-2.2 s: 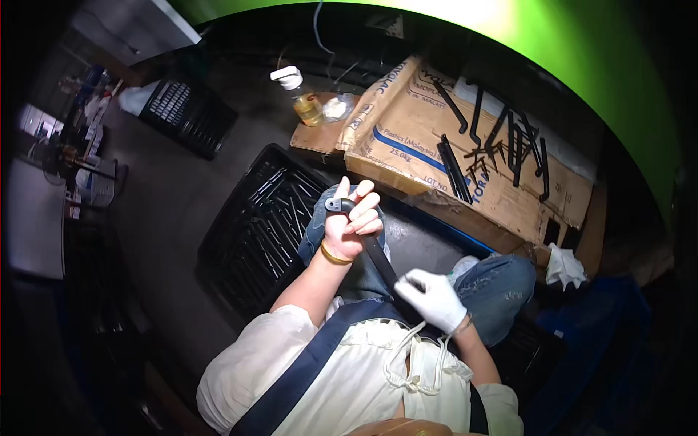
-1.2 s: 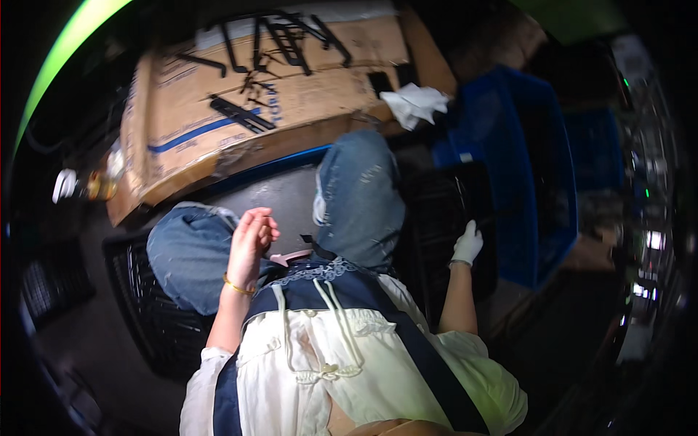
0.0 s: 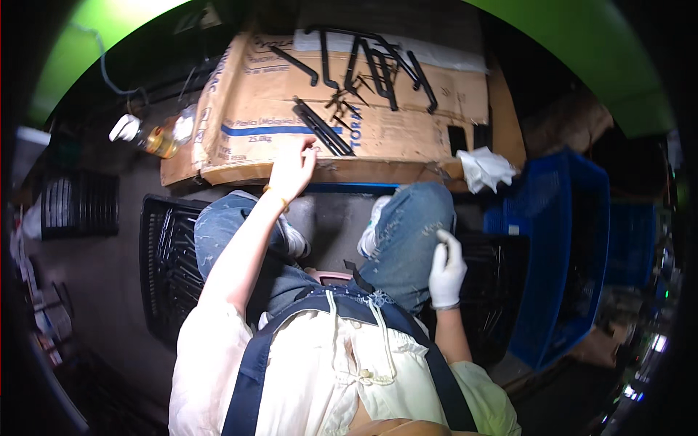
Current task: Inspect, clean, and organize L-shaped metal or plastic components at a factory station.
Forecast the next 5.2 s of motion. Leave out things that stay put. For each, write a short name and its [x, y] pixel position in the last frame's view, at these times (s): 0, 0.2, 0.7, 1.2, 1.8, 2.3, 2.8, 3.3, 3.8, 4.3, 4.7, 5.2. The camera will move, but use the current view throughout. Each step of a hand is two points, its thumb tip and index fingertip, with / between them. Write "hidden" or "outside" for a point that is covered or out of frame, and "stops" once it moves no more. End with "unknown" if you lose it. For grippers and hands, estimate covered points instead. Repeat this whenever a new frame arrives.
black L-shaped plastic handle: [317, 131] [313, 128] [304, 139] [241, 128] [249, 139] stops
black L-shaped plastic handle: [325, 126] [323, 125] [315, 135] [254, 120] [273, 134] stops
bunch of thin black plastic sprues: [346, 106] [346, 106] [346, 106] [346, 106] [352, 102] [388, 62] [396, 61] [585, 193] [627, 343] hidden hidden hidden
left hand: [314, 151]/[312, 143] [321, 147]/[325, 134] [322, 145]/[327, 140] [267, 147]/[270, 142] [353, 167]/[357, 160] [353, 185]/[357, 165] [357, 177]/[358, 161] [346, 175]/[346, 158] [341, 178]/[344, 162] [340, 176]/[342, 154] [344, 172]/[341, 160] [339, 170]/[343, 156]
right hand: [442, 246]/[442, 234] [425, 239]/[424, 232] [428, 244]/[425, 238] [427, 234]/[424, 230] [361, 98]/[368, 91] [396, 61]/[406, 61] [404, 75]/[414, 80] [581, 198]/[582, 201] [624, 340]/[625, 344] [562, 258]/[560, 257] [424, 114]/[434, 117] [405, 104]/[415, 101]

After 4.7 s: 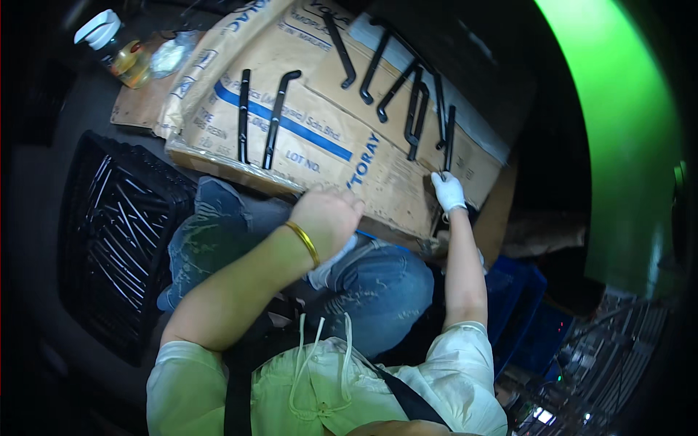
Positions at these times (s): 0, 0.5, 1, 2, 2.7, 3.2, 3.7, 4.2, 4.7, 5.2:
black L-shaped plastic handle: [400, 39] [400, 39] [402, 39] [344, 133] stops
black L-shaped plastic handle: [412, 107] [415, 105] [426, 61] [375, 153] stops
black L-shaped plastic handle: [420, 125] [420, 125] [420, 125] [449, 139] [293, 132] stops
black L-shaped plastic handle: [449, 142] [449, 140] [453, 143] [460, 147] [405, 165] [373, 192] [381, 183] [385, 159] [336, 189] [342, 268]
left hand: [350, 226]/[351, 209] [350, 228]/[357, 209] [356, 221]/[363, 203] [349, 216]/[350, 208] [350, 236]/[347, 234] [348, 233]/[344, 232] [347, 230]/[342, 230] [384, 209]/[373, 198] [329, 254]/[330, 228] [326, 316]/[337, 285]
right hand: [432, 173]/[437, 178] [417, 150]/[426, 151] [426, 81]/[438, 75] [453, 159]/[459, 161] [404, 199]/[415, 185] [387, 223]/[392, 206] [389, 213]/[398, 201] [386, 231]/[387, 213] [354, 268]/[350, 256] [398, 220]/[377, 230]

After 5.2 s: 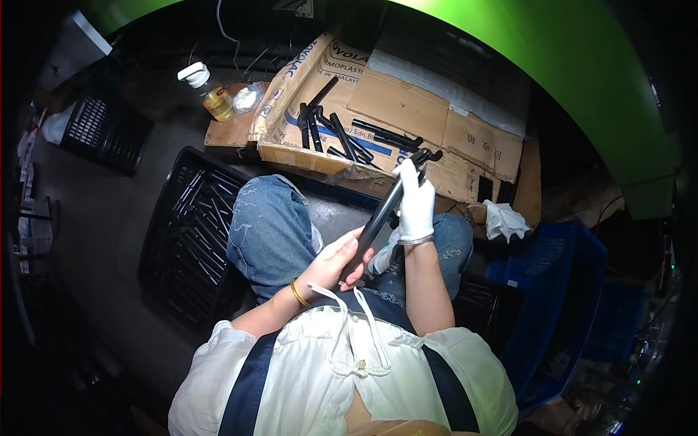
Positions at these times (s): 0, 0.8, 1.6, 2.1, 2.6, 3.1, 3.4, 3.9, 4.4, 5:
black L-shaped plastic handle: [378, 220] [354, 190] [377, 208] [381, 211] [357, 191] [359, 192] [355, 192] [350, 190] [378, 198] [370, 190]
small deburring knife: hidden [382, 202] [345, 242] [346, 247] [345, 242] [343, 246] [341, 246] [341, 240] [352, 239] [365, 237]
left hand: [356, 241]/[371, 227] [332, 221]/[346, 204] [331, 218]/[356, 219] [334, 221]/[359, 225] [322, 218]/[345, 207] [326, 221]/[346, 209] [324, 221]/[343, 209] [322, 222]/[337, 207] [364, 246]/[359, 221] [354, 234]/[357, 218]
right hand: [407, 162]/[395, 175] [378, 215]/[378, 206] [352, 250]/[353, 251] [352, 254]/[355, 254] [355, 253]/[355, 250] [346, 252]/[351, 250] [342, 252]/[348, 252] [341, 247]/[346, 249] [362, 216]/[364, 209] [372, 246]/[372, 245]

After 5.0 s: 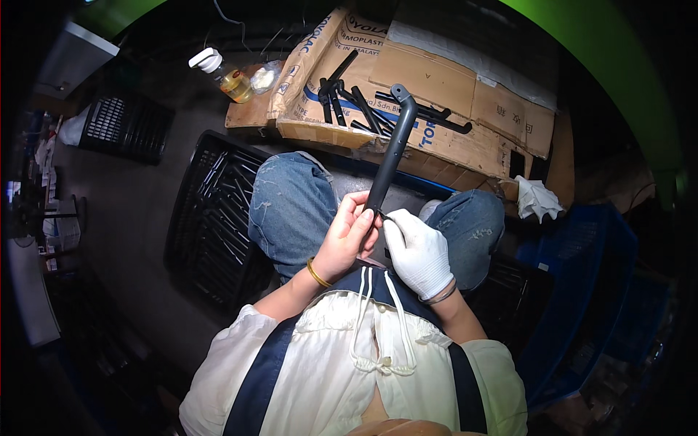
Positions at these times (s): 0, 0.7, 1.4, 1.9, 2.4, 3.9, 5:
black L-shaped plastic handle: [389, 163] [395, 165] [388, 161] [391, 165] [411, 187] [382, 222] [392, 192]
small deburring knife: [383, 216] [383, 217] [382, 216] [383, 221] [433, 183] [392, 227] hidden
left hand: [372, 212]/[376, 195] [376, 217]/[379, 197] [376, 213]/[378, 198] [376, 218]/[374, 200] [379, 222]/[382, 227] [386, 231]/[391, 216] [383, 201]/[384, 177]
right hand: [391, 225]/[391, 224] [388, 226]/[392, 227] [382, 228]/[388, 229] [382, 229]/[388, 230] [433, 188]/[439, 177] [397, 234]/[399, 234] [387, 200]/[393, 187]

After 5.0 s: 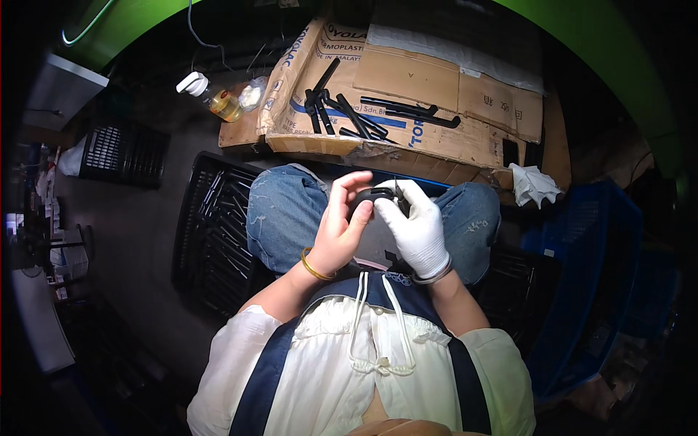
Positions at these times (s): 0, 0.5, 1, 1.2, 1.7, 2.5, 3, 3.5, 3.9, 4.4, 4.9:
black L-shaped plastic handle: [326, 76] [326, 76] [326, 76] [326, 76] [326, 76] [326, 76] [326, 76] [326, 76] [313, 81] [327, 90] [372, 148]
black L-shaped plastic handle: [378, 194] [356, 221] [348, 219] [344, 219] [346, 223] [348, 230] [511, 258] [491, 316] [485, 302] hidden hidden
left hand: [370, 203]/[370, 179] [347, 230]/[349, 216] [355, 235]/[347, 219] [358, 236]/[345, 221] [338, 226]/[344, 215] [312, 156]/[335, 168] [363, 181]/[359, 170] [311, 114]/[305, 92] [300, 115]/[279, 104] [284, 91]/[289, 94] [314, 113]/[333, 115]
right hand: [375, 202]/[379, 188] [377, 231]/[371, 229] [364, 239]/[366, 237] [363, 244]/[365, 241] [358, 219]/[358, 213] [364, 274]/[380, 270] [539, 245]/[527, 249] [487, 324]/[480, 330] [485, 311]/[476, 319] [519, 264]/[515, 265] [426, 196]/[430, 175]

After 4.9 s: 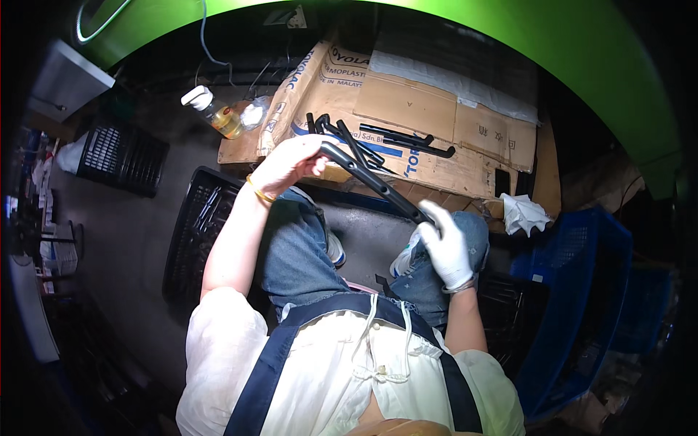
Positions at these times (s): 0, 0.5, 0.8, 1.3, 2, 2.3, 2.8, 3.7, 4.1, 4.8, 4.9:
black L-shaped plastic handle: [373, 181] [391, 179] [373, 180] [398, 197] [417, 215] [420, 212] [403, 209] [416, 220] [420, 228] [401, 204] [402, 204]
small deburring knife: hidden hidden [412, 248] [404, 253] [406, 251] [407, 250] [408, 249] [387, 260] [386, 264] [384, 258] [388, 256]
left hand: [317, 141]/[336, 144] [398, 227]/[403, 210] [369, 220]/[372, 204] [381, 248]/[390, 224] [386, 249]/[404, 258] [392, 263]/[405, 239] [368, 233]/[387, 226] [369, 237]/[394, 232] [370, 236]/[396, 237] [369, 238]/[386, 222] [374, 243]/[387, 223]
right hand: [420, 226]/[424, 206] [390, 245]/[383, 248] [403, 255]/[403, 245] [407, 261]/[400, 256] [404, 228]/[401, 230] [406, 226]/[406, 231] [413, 254]/[406, 253] [390, 265]/[394, 264] [390, 267]/[398, 269] [386, 264]/[390, 262] [386, 262]/[390, 261]

